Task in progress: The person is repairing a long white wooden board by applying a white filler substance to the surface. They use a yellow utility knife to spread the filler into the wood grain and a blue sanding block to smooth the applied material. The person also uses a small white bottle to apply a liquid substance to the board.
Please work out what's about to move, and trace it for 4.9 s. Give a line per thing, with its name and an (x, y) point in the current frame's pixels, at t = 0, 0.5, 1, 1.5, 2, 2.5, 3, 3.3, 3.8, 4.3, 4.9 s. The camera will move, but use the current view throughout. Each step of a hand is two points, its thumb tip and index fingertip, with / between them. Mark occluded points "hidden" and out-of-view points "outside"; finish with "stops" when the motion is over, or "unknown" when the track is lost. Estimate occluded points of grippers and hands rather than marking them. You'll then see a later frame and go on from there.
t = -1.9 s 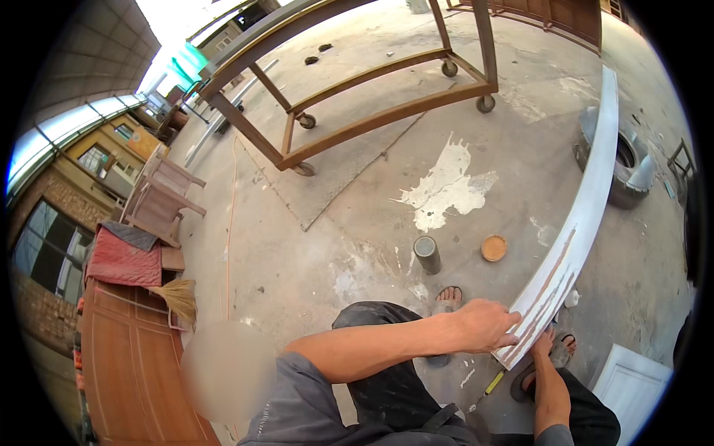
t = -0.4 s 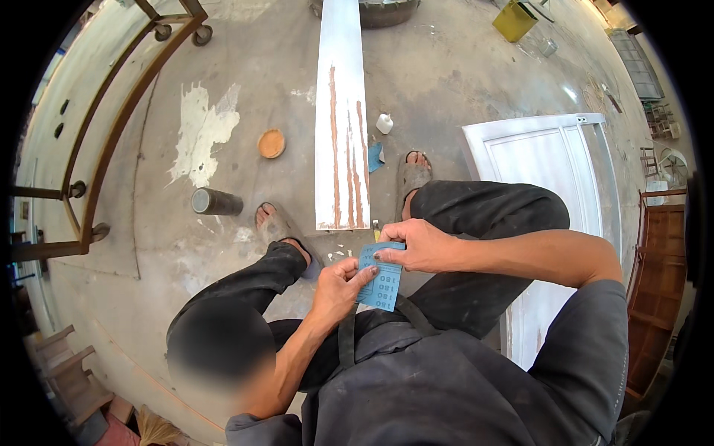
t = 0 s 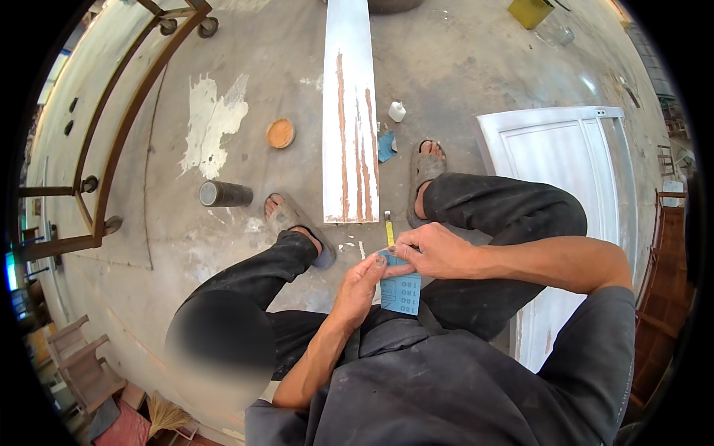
folded blue sandpaper: (399, 285) (380, 277) (343, 241) (344, 238) (350, 236) (352, 244) (338, 240) (359, 240) (368, 233) (366, 189) (368, 212)
left hand: (384, 255)/(397, 248) (387, 279)/(375, 241) (358, 254)/(335, 222) (356, 248)/(338, 215) (362, 248)/(345, 217) (352, 256)/(357, 224) (350, 255)/(350, 220) (365, 246)/(365, 214) (369, 235)/(368, 205) (370, 214)/(368, 183) (380, 234)/(366, 204)
right hand: (396, 252)/(400, 255) (383, 261)/(391, 275) (392, 139)/(387, 132) (394, 116)/(385, 105) (394, 111)/(383, 96) (395, 100)/(382, 84) (392, 103)/(383, 88) (401, 96)/(390, 77) (430, 98)/(401, 68) (434, 96)/(408, 61) (448, 95)/(422, 52)

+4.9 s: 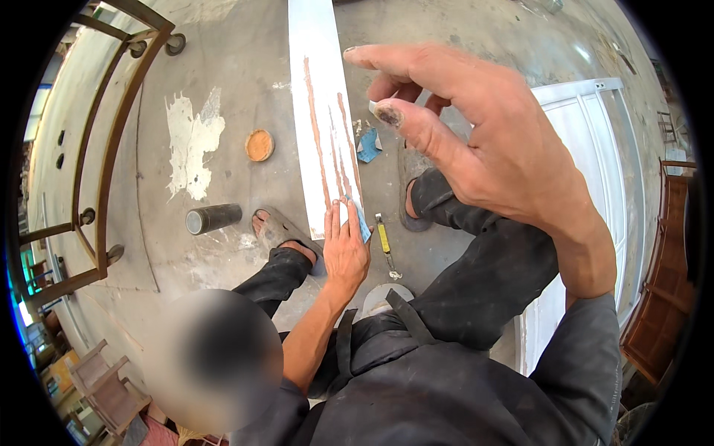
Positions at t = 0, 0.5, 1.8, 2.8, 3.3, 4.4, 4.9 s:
folded blue sandpaper: (356, 222) (354, 223) (343, 177) (344, 201) (330, 169) (335, 177) (343, 192)
left hand: (371, 242)/(352, 214) (366, 230)/(345, 203) (357, 197)/(344, 168) (350, 212)/(341, 183) (338, 186)/(333, 153) (340, 188)/(339, 157) (342, 202)/(351, 172)
right hand: (407, 112)/(365, 62) (412, 100)/(372, 48) (430, 88)/(397, 32) (441, 96)/(408, 34) (447, 94)/(415, 32) (459, 83)/(431, 17) (457, 72)/(431, 8)

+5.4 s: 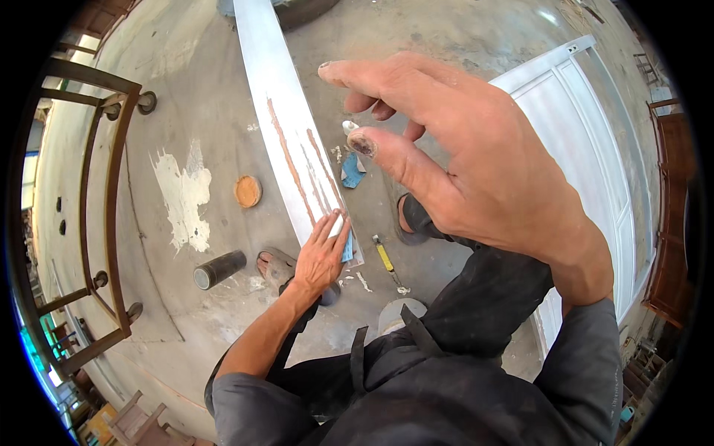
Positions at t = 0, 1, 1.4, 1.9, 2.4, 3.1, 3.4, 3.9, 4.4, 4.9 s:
folded blue sandpaper: (343, 237) (339, 226) (325, 179) (328, 183) (310, 142) (312, 156) (310, 151) (313, 144) (311, 136) (354, 270)
left hand: (341, 248)/(346, 218) (347, 230)/(334, 198) (337, 188)/(320, 158) (338, 193)/(322, 165) (322, 149)/(303, 121) (325, 164)/(302, 140) (321, 155)/(301, 134) (322, 149)/(303, 127) (321, 139)/(303, 119) (367, 284)/(350, 252)
right hand: (387, 132)/(337, 77) (382, 156)/(385, 137) (380, 156)/(386, 135) stops

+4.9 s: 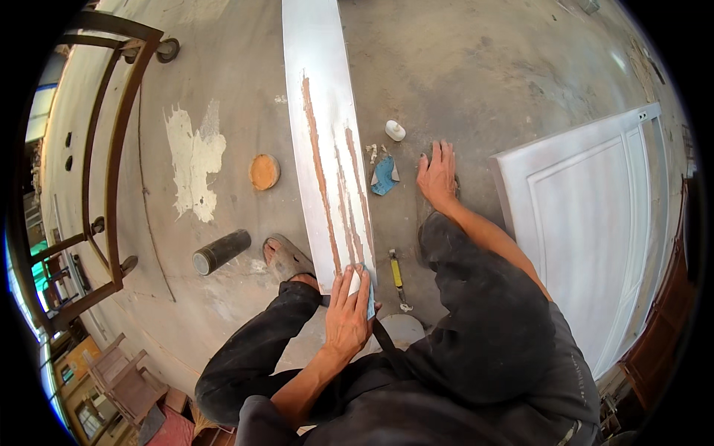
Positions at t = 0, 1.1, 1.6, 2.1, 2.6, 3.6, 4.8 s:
folded blue sandpaper: (364, 291) (345, 244) (346, 259) (321, 128) (328, 132) (324, 123) (322, 140)
left hand: (374, 306)/(365, 273) (359, 258)/(336, 230) (363, 264)/(337, 238) (340, 148)/(314, 118) (338, 129)/(320, 102) (335, 135)/(321, 108) (332, 156)/(319, 122)

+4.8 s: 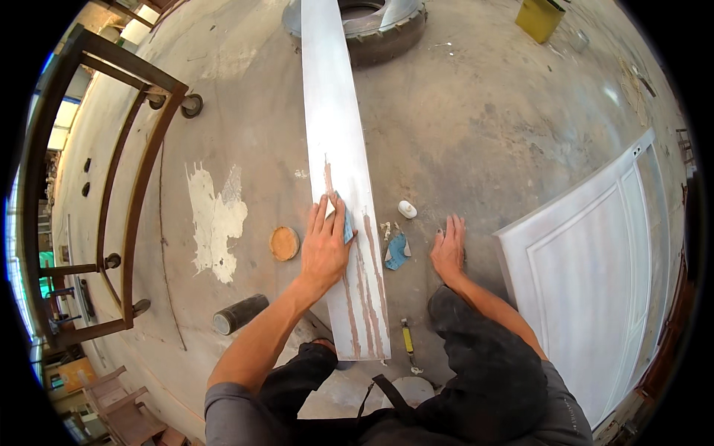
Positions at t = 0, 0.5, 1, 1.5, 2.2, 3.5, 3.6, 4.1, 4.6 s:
folded blue sandpaper: (343, 220) (318, 279) (335, 255) (351, 281) (353, 175) (348, 163) (348, 169) (352, 213) (363, 272)
left hand: (351, 234)/(340, 203) (314, 279)/(306, 250) (311, 254)/(314, 238) (326, 262)/(345, 262) (348, 302)/(355, 297) (352, 307)/(356, 300) (351, 308)/(355, 301) (349, 312)/(352, 303) (347, 316)/(353, 307)
right hand: (437, 235)/(449, 218) (422, 219)/(424, 192) (328, 240)/(325, 225) (366, 305)/(318, 257) (370, 177)/(334, 162) (368, 163)/(334, 149) (366, 174)/(333, 161) (371, 235)/(340, 228) (380, 278)/(347, 271)

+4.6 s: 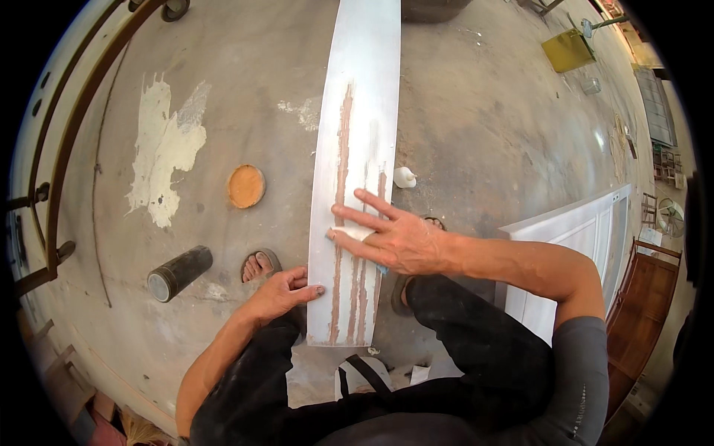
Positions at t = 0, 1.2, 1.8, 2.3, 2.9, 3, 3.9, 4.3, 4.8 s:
long white wooden board: (359, 114) (357, 128) (358, 136) (356, 137) (354, 139) (359, 138) (360, 143) (361, 114) (356, 97)
folded blue sandpaper: (357, 241) (356, 316) (349, 344) (341, 344) (332, 337) (333, 336) (355, 324) (353, 251) (385, 202)
left hand: (321, 290)/(323, 277) (310, 275)/(324, 282) (314, 273)/(322, 283) (314, 272)/(324, 283) (315, 270)/(317, 289) (315, 271)/(320, 288) (311, 272)/(322, 281) (307, 276)/(316, 284) (299, 276)/(308, 283)
right hand: (374, 251)/(340, 236) (372, 318)/(339, 316) (368, 338)/(338, 340) (363, 343)/(330, 348) (354, 340)/(323, 340) (352, 340)/(321, 340) (371, 328)/(338, 331) (376, 265)/(341, 239) (408, 223)/(381, 188)

